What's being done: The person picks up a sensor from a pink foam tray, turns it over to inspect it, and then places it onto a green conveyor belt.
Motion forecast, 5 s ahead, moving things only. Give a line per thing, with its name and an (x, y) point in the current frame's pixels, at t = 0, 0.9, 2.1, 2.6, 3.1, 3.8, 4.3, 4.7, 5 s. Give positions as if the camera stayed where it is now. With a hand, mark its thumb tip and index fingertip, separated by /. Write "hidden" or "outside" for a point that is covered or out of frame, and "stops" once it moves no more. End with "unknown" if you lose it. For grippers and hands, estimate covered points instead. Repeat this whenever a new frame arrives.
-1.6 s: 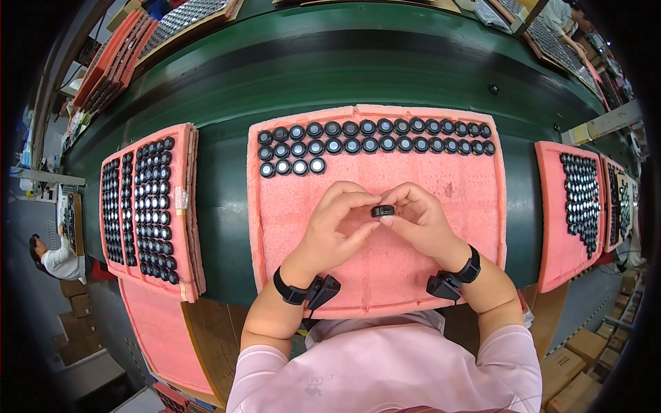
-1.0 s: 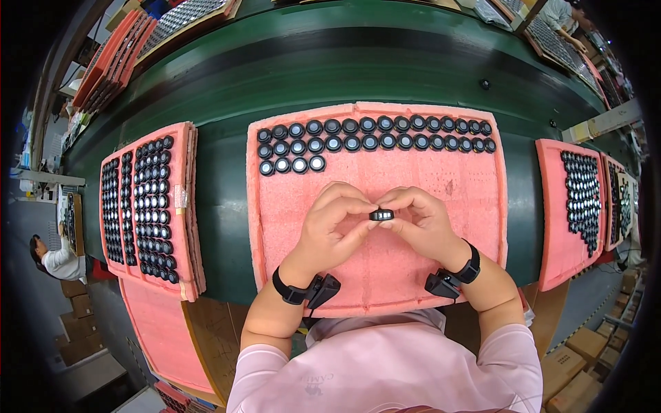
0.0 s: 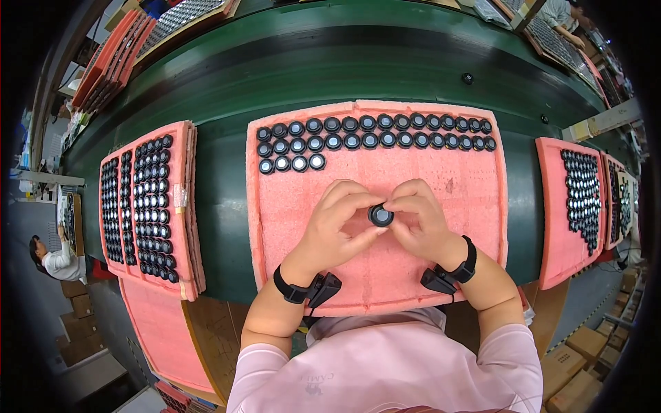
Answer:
round black sensor: (381, 215) (336, 166) (335, 160) stops
round black sensor: (467, 78) (467, 78) hidden (351, 193) (350, 183) (355, 191) (367, 202) (371, 201) (375, 203)
round black sensor: (544, 119) (544, 119) (544, 119) (544, 119) (509, 102) (420, 184) (401, 205) (404, 195) (403, 201)
left hand: (380, 228)/(379, 200) (328, 191)/(319, 164) (345, 187)/(343, 169) (358, 195)/(355, 175) (355, 189)/(353, 175) (360, 197)/(360, 182) (368, 208)/(368, 194) (367, 213)/(371, 193) (366, 218)/(359, 180)
right hand: (386, 217)/(386, 205) (350, 173)/(349, 168) (395, 87)/(387, 71) (369, 186)/(353, 165) (506, 103)/(508, 97) (414, 180)/(410, 165) (391, 212)/(396, 192) (394, 212)/(398, 194) (393, 216)/(401, 192)

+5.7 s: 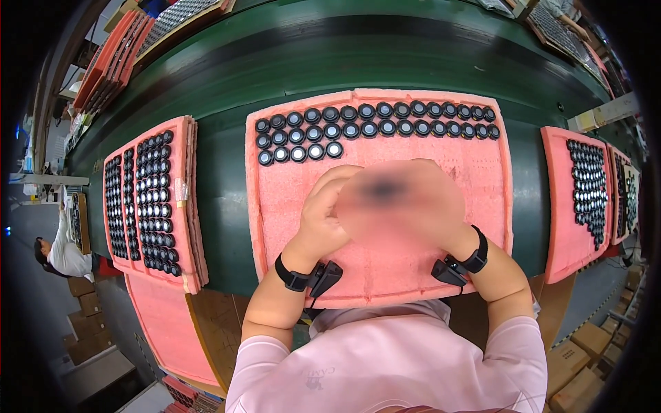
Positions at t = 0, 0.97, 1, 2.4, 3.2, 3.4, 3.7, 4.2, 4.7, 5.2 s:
round black sensor: (370, 191) (368, 196) (368, 196) (369, 190) (357, 155) (355, 151) stops
round black sensor: (393, 190) (397, 193) (397, 193) (396, 185) (382, 157) (377, 150) (372, 146) stops
round black sensor: (559, 105) (559, 105) (559, 105) (559, 105) (559, 105) (559, 105) (559, 105) (559, 105) (547, 89) (532, 284)
left hand: (370, 207)/(367, 180) (366, 205)/(370, 189) (367, 205)/(370, 189) (365, 201)/(374, 178) (356, 165)/(347, 149) (353, 160)/(345, 145) (351, 158)/(344, 143) (401, 212)/(396, 195) (398, 211)/(393, 196) (446, 220)/(461, 199)
right hand: (396, 205)/(400, 185) (394, 203)/(391, 187) (394, 203)/(391, 187) (394, 196)/(392, 171) (385, 165)/(386, 147) (378, 158)/(380, 139) (378, 152)/(380, 136) (479, 95)/(479, 84) (499, 83)/(500, 75) (460, 217)/(446, 202)

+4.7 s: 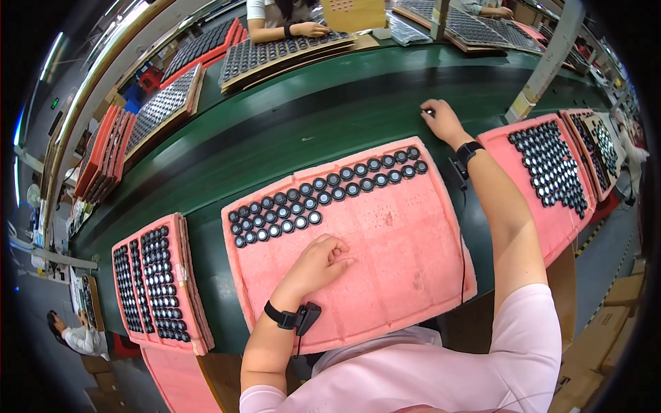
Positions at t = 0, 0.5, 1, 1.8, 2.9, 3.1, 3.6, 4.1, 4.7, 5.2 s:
round black sensor: (429, 112) (404, 299) (360, 316) (341, 345) (293, 248) (293, 245) (297, 250) (302, 251) stops
round black sensor: hidden hidden hidden (535, 198) (332, 243) (328, 242) (328, 248) (324, 248) (334, 251) (328, 248)
left hand: (351, 262)/(344, 251) (370, 260)/(367, 240) (330, 274)/(328, 260) (316, 299)/(315, 292) (316, 256)/(311, 244) (319, 262)/(313, 245) (324, 271)/(307, 241) (328, 272)/(317, 252) (327, 274)/(319, 253) (327, 270)/(316, 246)
right hand: (424, 115)/(424, 106) (372, 254)/(363, 246) (531, 183)/(533, 175) (530, 198)/(537, 193) (340, 254)/(332, 241) (343, 259)/(335, 244) (345, 265)/(338, 243) (343, 262)/(337, 242) (346, 260)/(338, 250) (345, 264)/(332, 243)

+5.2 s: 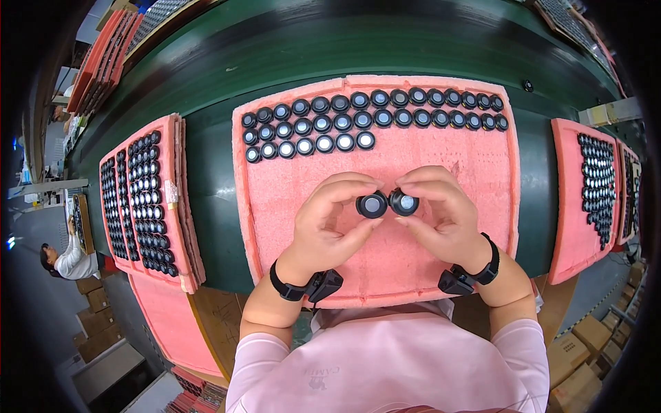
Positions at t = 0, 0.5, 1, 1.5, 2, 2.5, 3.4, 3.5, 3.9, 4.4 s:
round black sensor: (372, 204) (373, 202) (380, 161) (387, 141) stops
round black sensor: (404, 201) (404, 200) (412, 155) (412, 143) (406, 138) stops
round black sensor: (527, 85) (527, 85) (527, 85) (527, 85) (527, 85) (490, 61) (423, 221) (418, 221) (413, 213) (406, 210)
left hand: (378, 221)/(375, 188) (376, 217)/(375, 185) (375, 175)/(375, 160) (376, 149)/(380, 136) (382, 160)/(382, 145) (385, 191)/(384, 180) (385, 216)/(378, 193) (394, 220)/(386, 191) (391, 217)/(391, 185) (386, 216)/(390, 185)
right hand: (402, 217)/(400, 189) (403, 216)/(404, 183) (413, 167)/(418, 154) (418, 153)/(424, 142) (451, 94)/(457, 88) (474, 72)/(481, 64) (399, 217)/(397, 201) (399, 216)/(397, 201) (411, 202)/(406, 180) (405, 207)/(400, 190)

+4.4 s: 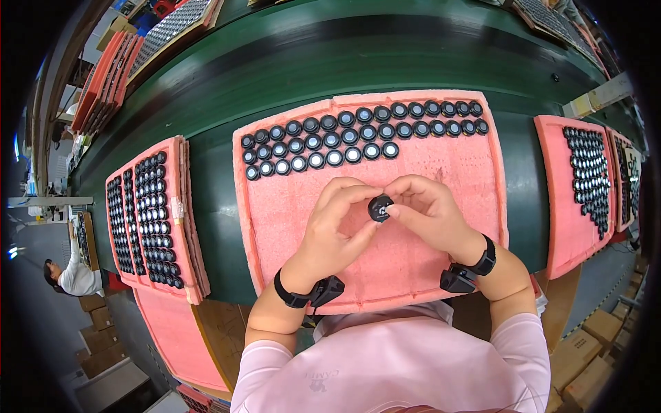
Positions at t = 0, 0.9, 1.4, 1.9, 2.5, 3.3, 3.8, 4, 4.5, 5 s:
round black sensor: (380, 209) (386, 213) (384, 205) (383, 205) (410, 154) stops
round black sensor: hidden hidden hidden hidden hidden (578, 135) (567, 132) (566, 132) (524, 129) (376, 213)
left hand: (373, 222)/(374, 192) (377, 223)/(375, 205) (375, 207)/(373, 188) (377, 204)/(377, 186) (374, 197)/(375, 183) stops
right hand: (391, 212)/(384, 197) (388, 221)/(390, 204) (392, 213)/(389, 196) (387, 210)/(384, 195) (422, 159)/(421, 149) (463, 139)/(466, 128) (562, 132)/(565, 128) (561, 131)/(566, 130) (519, 131)/(511, 114) (375, 218)/(375, 200)

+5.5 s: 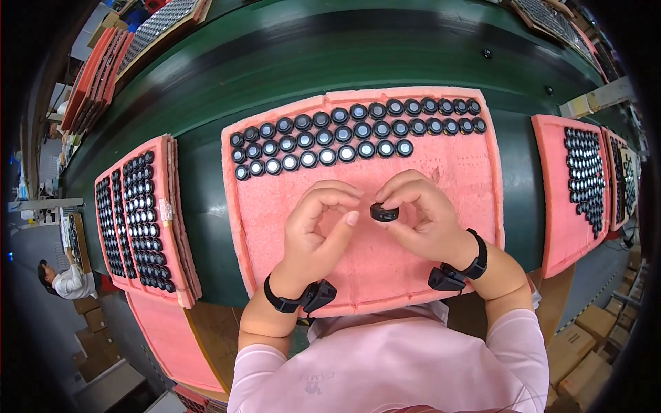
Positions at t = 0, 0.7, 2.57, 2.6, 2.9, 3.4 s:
round black sensor: (384, 213) (374, 219) (375, 212) (376, 212) (410, 160) (423, 149)
left hand: (355, 215)/(352, 199) (376, 232)/(372, 199) (372, 212)/(374, 205) (372, 211)/(374, 205) (371, 207)/(373, 192) (370, 208)/(375, 193)
right hand: (382, 219)/(387, 206) (387, 215)/(384, 201) (379, 216)/(374, 201) (380, 215)/(375, 201) (420, 169)/(418, 154) (431, 159)/(431, 148)

